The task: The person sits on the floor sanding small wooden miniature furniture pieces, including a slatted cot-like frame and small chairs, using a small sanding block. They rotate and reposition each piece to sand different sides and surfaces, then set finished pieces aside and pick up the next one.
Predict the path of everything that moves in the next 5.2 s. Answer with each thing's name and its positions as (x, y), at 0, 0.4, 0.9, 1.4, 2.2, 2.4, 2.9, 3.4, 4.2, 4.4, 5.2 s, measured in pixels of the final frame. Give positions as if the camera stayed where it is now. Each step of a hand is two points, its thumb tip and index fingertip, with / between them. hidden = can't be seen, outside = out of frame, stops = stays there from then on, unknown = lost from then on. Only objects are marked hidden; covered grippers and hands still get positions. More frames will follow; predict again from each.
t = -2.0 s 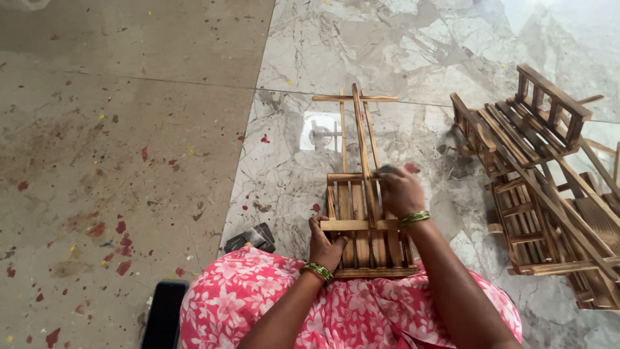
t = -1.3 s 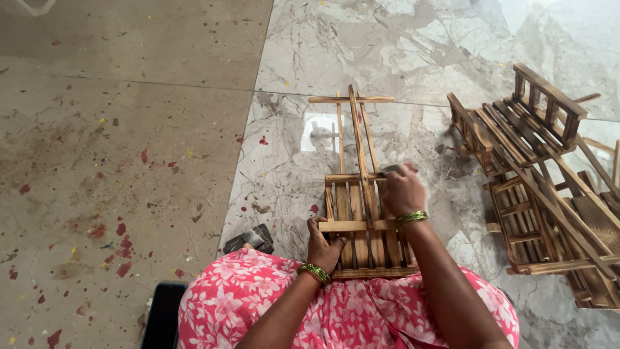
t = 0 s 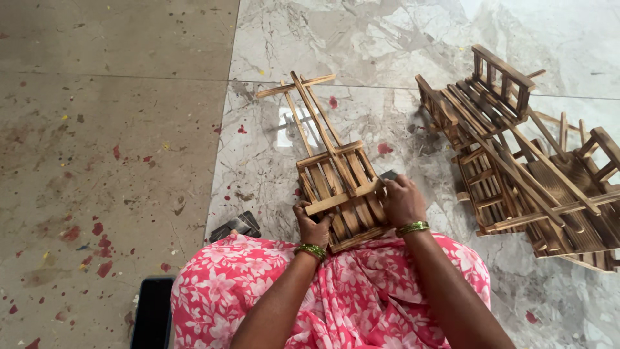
slatted wooden miniature cart frame with long poles: (339, 174) (337, 173) (339, 175) (340, 174) (322, 171) (318, 168) stops
small dark sanding block: (389, 177) (380, 180) (365, 187) (387, 178) (399, 181) (352, 212) (336, 228) (333, 232) (353, 213) (369, 201) (339, 227)
left hand: (333, 211)/(310, 202) (332, 212)/(309, 203) (334, 214)/(311, 204) (335, 212)/(311, 203) (321, 203)/(300, 198) stops
right hand: (368, 195)/(369, 193) (363, 195)/(367, 192) (361, 195)/(366, 192) (367, 190)/(375, 189) (400, 184)/(400, 181) (357, 219)/(350, 216) (343, 235)/(334, 231) (336, 239)/(333, 237) (358, 219)/(353, 221) (372, 209)/(371, 210) (349, 230)/(339, 229)

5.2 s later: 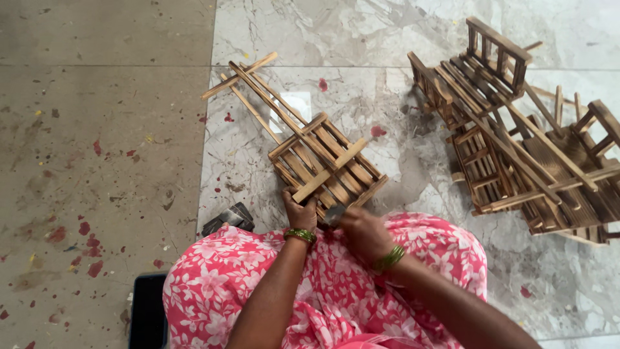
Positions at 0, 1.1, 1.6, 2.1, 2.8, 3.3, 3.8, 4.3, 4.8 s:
slatted wooden miniature cart frame with long poles: (315, 153) (314, 152) (315, 153) (317, 141) stops
small dark sanding block: (334, 215) (401, 174) (411, 168) (351, 194) (367, 163) (347, 188) (343, 195) (368, 166) (383, 146)
left hand: (317, 192)/(299, 189) (317, 189)/(297, 185) (319, 211)/(298, 211) (336, 190)/(335, 195) stops
right hand: (345, 218)/(335, 217) (403, 170)/(398, 169) (408, 174)/(408, 170) (358, 194)/(350, 192) (380, 164)/(370, 169) (362, 183)/(355, 186) (357, 181)/(349, 188) (379, 167)/(367, 171) (392, 153)/(383, 155)

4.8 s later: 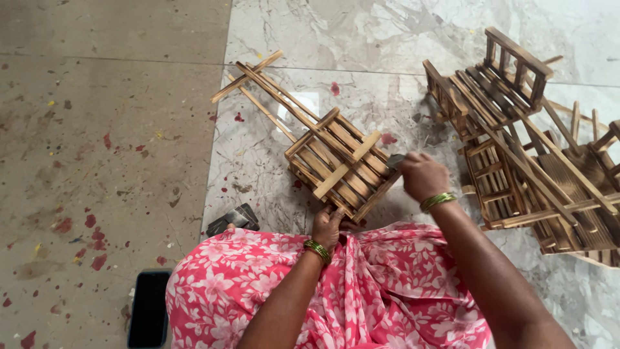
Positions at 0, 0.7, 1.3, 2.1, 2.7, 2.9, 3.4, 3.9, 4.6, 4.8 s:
slatted wooden miniature cart frame with long poles: (330, 149) (337, 156) (329, 143) (309, 148) (308, 158) stops
small dark sanding block: (395, 162) (421, 173) (408, 167) (384, 167) (342, 179) (341, 187) (345, 185) (339, 177) (340, 181) (340, 187)
left hand: (343, 206)/(346, 205) (326, 200)/(300, 190) (305, 163)/(289, 162) (314, 176)/(308, 193) (312, 184)/(298, 198) (312, 184)/(295, 200) stops
right hand: (404, 170)/(394, 171) (414, 178)/(420, 176) (405, 165)/(407, 158) (388, 179)/(381, 169) (346, 189)/(340, 187) (347, 196)/(340, 193) (350, 195)/(340, 190) (343, 187)/(339, 185) (342, 192)/(335, 190) (344, 198)/(336, 193)

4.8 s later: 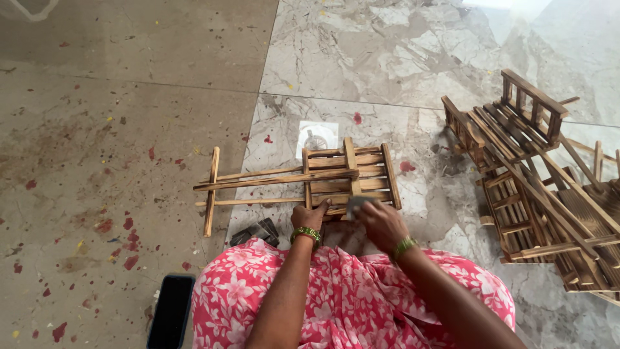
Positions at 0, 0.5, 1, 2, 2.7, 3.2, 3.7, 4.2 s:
slatted wooden miniature cart frame with long poles: (329, 176) (331, 178) (337, 162) (368, 141) stops
small dark sanding block: (357, 206) (409, 202) (404, 189) (353, 149) (318, 191) (322, 190) (339, 175) (348, 172)
left hand: (332, 200)/(312, 215) (289, 187)/(274, 192) (247, 189)/(224, 179) (311, 208)/(312, 200) (307, 213)/(309, 207) (314, 216)/(312, 206) (312, 218)/(315, 200) (315, 220)/(314, 213)
right hand: (361, 216)/(354, 211) (408, 199)/(406, 196) (410, 185)/(409, 180) (353, 158)/(348, 159) (322, 194)/(318, 194) (327, 193)/(322, 193) (340, 180)/(337, 181) (348, 177)/(347, 181)

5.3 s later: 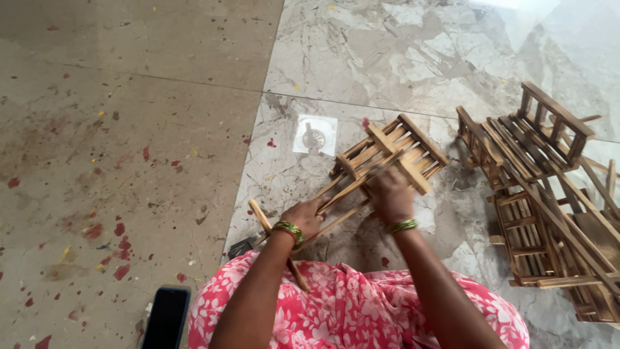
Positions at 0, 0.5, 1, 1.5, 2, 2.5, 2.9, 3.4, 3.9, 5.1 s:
slatted wooden miniature cart frame with long poles: (376, 169) (374, 169) (377, 169) (376, 170) (376, 170) (376, 175) (377, 176) (398, 169) (363, 181) (366, 211)
small dark sanding block: (380, 173) (374, 166) (360, 178) (345, 188) (347, 190) (417, 165) (409, 183) (428, 176) (422, 194) (372, 232)
left hand: (322, 220)/(328, 200) (329, 210)/(329, 196) (329, 209)/(330, 196) (327, 213)/(329, 200) (327, 213)/(328, 200) (325, 211)/(324, 199) (315, 206)/(319, 195) (330, 196)/(341, 184) (359, 224)/(332, 185) (355, 236)/(353, 226)
right hand: (367, 184)/(370, 178) (374, 173)/(371, 176) (369, 181)/(364, 187) (362, 189)/(353, 189) (359, 187)/(349, 189) (409, 171)/(414, 172) (409, 191)/(411, 180) (430, 187)/(436, 180) (420, 199)/(426, 192) (377, 248)/(368, 234)

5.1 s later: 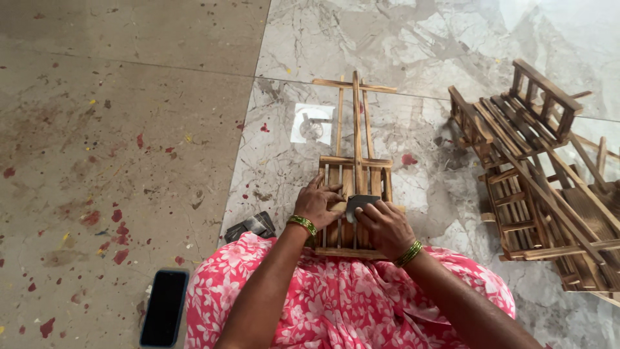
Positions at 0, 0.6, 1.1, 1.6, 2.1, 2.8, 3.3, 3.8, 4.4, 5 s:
small dark sanding block: (361, 206) (356, 177) (359, 188) (359, 203) (361, 209) (357, 173) (354, 175) (357, 183) (359, 205) (358, 198)
right hand: (367, 220)/(358, 207) (364, 190)/(355, 189) (364, 200)/(357, 197) (362, 212)/(355, 206) (365, 220)/(354, 215) (366, 183)/(356, 181) (359, 190)/(354, 186) (360, 195)/(355, 190) (362, 215)/(356, 208) (364, 206)/(354, 205)

